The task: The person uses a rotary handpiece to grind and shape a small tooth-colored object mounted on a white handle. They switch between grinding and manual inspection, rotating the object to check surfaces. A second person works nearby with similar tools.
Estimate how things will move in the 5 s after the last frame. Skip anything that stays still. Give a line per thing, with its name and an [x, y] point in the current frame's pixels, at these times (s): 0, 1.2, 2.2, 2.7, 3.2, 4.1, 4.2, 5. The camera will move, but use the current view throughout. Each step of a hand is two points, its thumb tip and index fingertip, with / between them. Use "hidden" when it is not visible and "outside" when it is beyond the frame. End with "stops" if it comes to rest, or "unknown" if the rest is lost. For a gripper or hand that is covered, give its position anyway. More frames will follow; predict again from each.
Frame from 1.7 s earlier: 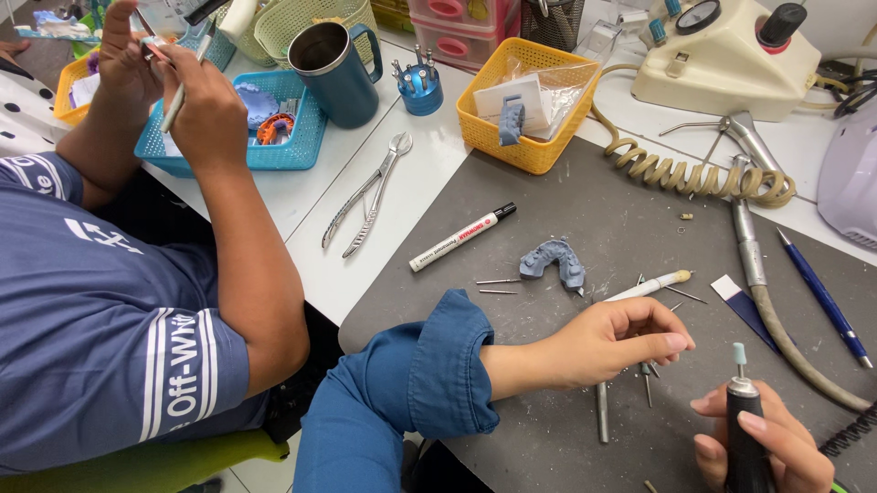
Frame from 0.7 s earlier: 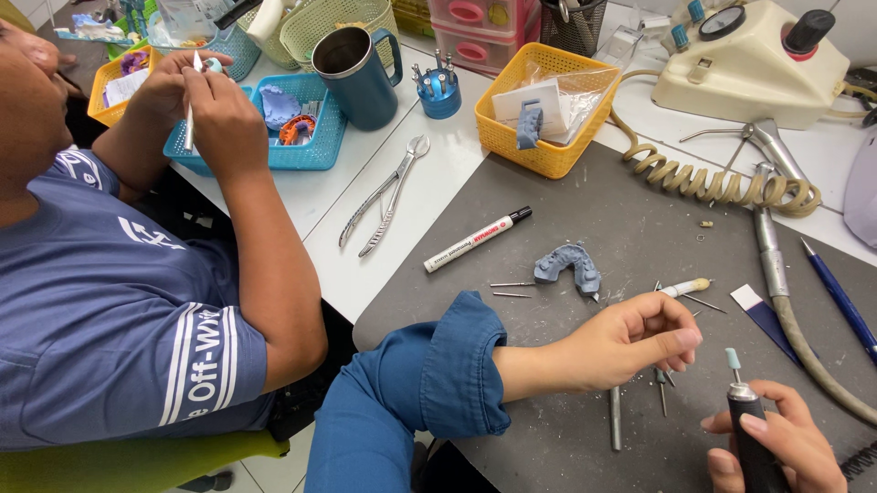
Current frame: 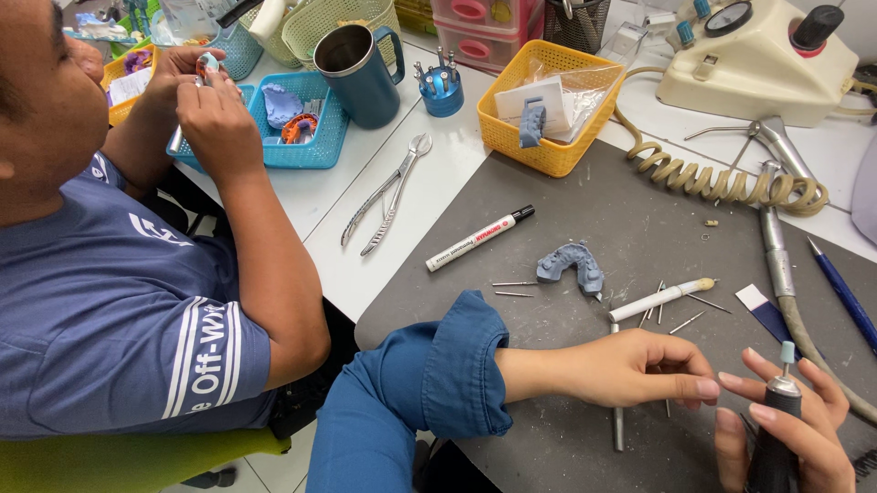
black rotary handpiece: [771, 463] [776, 448] outside outside outside stops
left hand: [699, 389]/[702, 400] [700, 389]/[712, 391] [715, 360]/[722, 364] [724, 357]/[728, 358] [725, 356]/[729, 356] [721, 354]/[729, 349] [720, 354]/[728, 350] [723, 358]/[725, 356]
right hand: [720, 407]/[767, 403] [716, 399]/[776, 389] [749, 439]/[774, 406] [745, 439]/[765, 407] [738, 437]/[756, 409] [740, 425]/[762, 398] [742, 426]/[764, 399] [741, 435]/[759, 405]

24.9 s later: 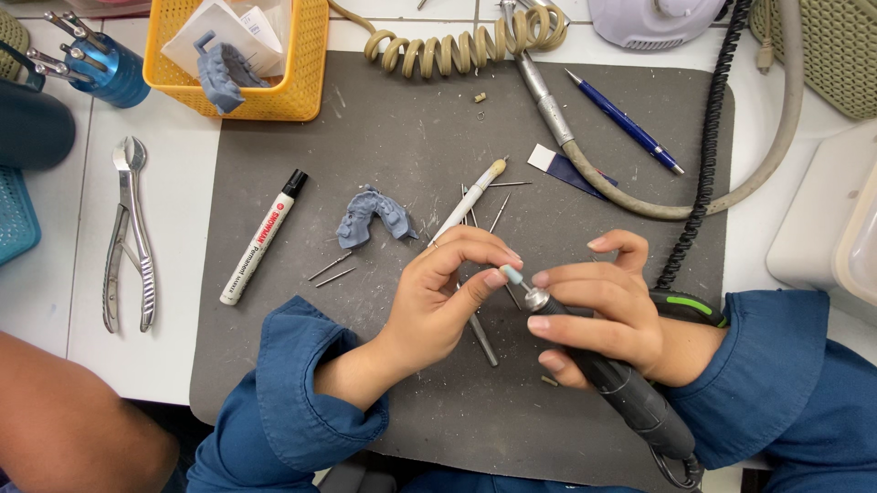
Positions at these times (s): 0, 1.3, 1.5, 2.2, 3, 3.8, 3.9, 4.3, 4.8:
black rotary handpiece: [614, 381] [622, 366] [623, 356] [552, 327] [548, 343] stops
small tooth-colored crown: [504, 271] [482, 255] hidden hidden hidden [394, 210] [397, 212] [401, 212] [399, 219]
white-handled tool with beige tip: [469, 200] [469, 200] [469, 200] [469, 200] [468, 219] [486, 222] stops
left hand: [500, 276]/[508, 268] [475, 264]/[486, 250] [432, 242]/[437, 236] [349, 185]/[344, 183] [376, 203]/[374, 196] [388, 220]/[402, 200] [393, 220]/[405, 203] [397, 217]/[407, 205] [396, 227]/[399, 218]
right hand: [537, 351]/[539, 325] [548, 334]/[555, 299] [547, 323]/[551, 287] [546, 279]/[521, 253] [456, 275]/[457, 256] [501, 284]/[472, 296] [504, 279]/[473, 289] [508, 274]/[475, 275] [509, 271]/[473, 272]

